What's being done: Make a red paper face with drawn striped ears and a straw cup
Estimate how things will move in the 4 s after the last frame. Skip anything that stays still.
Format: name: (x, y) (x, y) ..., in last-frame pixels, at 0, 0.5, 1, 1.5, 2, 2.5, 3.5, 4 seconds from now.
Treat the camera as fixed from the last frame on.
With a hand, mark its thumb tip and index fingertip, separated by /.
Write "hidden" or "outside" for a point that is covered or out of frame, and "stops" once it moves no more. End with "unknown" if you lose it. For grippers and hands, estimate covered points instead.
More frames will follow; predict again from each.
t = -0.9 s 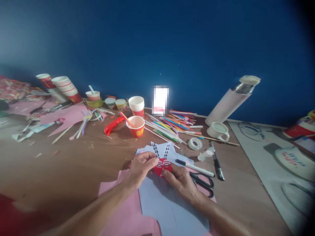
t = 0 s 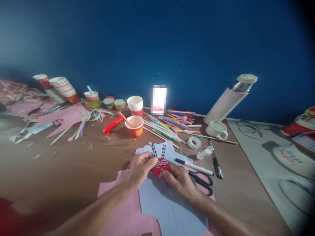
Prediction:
left hand: (159, 157)/(155, 165) (155, 154)/(154, 164) (158, 157)/(157, 166) (157, 156)/(156, 166) (159, 158)/(158, 166) (161, 164)/(159, 171) (158, 159)/(156, 166) (159, 159)/(160, 166)
right hand: (162, 171)/(163, 179) (163, 169)/(164, 178) (163, 169)/(164, 179) (163, 169)/(165, 179) (163, 168)/(162, 177) (177, 155)/(170, 162) (170, 161)/(167, 167) (166, 164)/(168, 173)

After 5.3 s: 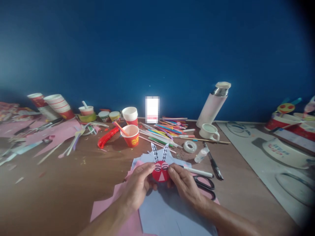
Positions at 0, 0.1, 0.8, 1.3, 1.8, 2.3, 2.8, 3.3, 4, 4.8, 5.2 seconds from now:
left hand: (156, 165)/(162, 171) (156, 164)/(163, 171) (155, 164)/(164, 173) (156, 164)/(161, 171) (155, 164)/(159, 172) (156, 164)/(160, 170) (155, 164)/(159, 169) (155, 163)/(156, 172) stops

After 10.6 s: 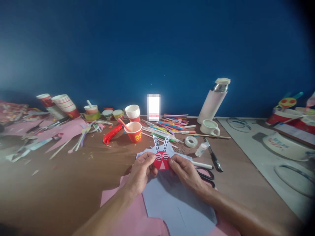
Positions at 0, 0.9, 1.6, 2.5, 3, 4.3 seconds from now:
red paper face with striped ears: (162, 159) (167, 165) (168, 165) (169, 160) stops
left hand: (158, 155)/(154, 161) (161, 160)/(160, 167) unknown
right hand: (169, 160)/(172, 171) (176, 166)/(180, 179) (176, 164)/(181, 177) (177, 160)/(179, 169) stops

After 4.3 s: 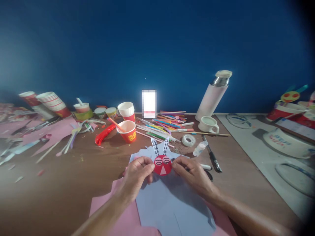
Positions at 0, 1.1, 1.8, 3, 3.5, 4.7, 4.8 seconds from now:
red paper face with striped ears: (162, 163) (154, 154) (161, 161) (166, 158) (160, 159) (150, 140) (152, 137)
left hand: (155, 163)/(152, 168) (149, 156)/(145, 161) (155, 162)/(152, 166) (154, 161)/(155, 161) (152, 160)/(151, 164) (146, 145)/(142, 149) (149, 142)/(145, 145)
right hand: (173, 163)/(174, 172) (184, 160)/(178, 162) (173, 162)/(174, 171) (176, 161)/(177, 167) (172, 169)/(175, 180) (157, 215)/(167, 220) (158, 212)/(165, 217)

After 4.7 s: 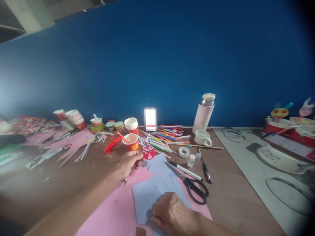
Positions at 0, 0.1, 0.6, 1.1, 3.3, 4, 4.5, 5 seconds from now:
red paper face with striped ears: (149, 151) (151, 148) (155, 142) (153, 140) (160, 146) (174, 154) (178, 153) (183, 151)
left hand: (145, 155)/(142, 158) (147, 152)/(144, 154) (151, 146)/(149, 148) (148, 144)/(147, 146) (157, 147)/(156, 147) (170, 154)/(169, 154) unknown
right hand: (152, 216)/(161, 222) (153, 213)/(159, 219) outside (127, 235)/(138, 228) (136, 216)/(144, 214) (132, 212)/(141, 210) (133, 209)/(131, 199) (134, 210)/(132, 200)

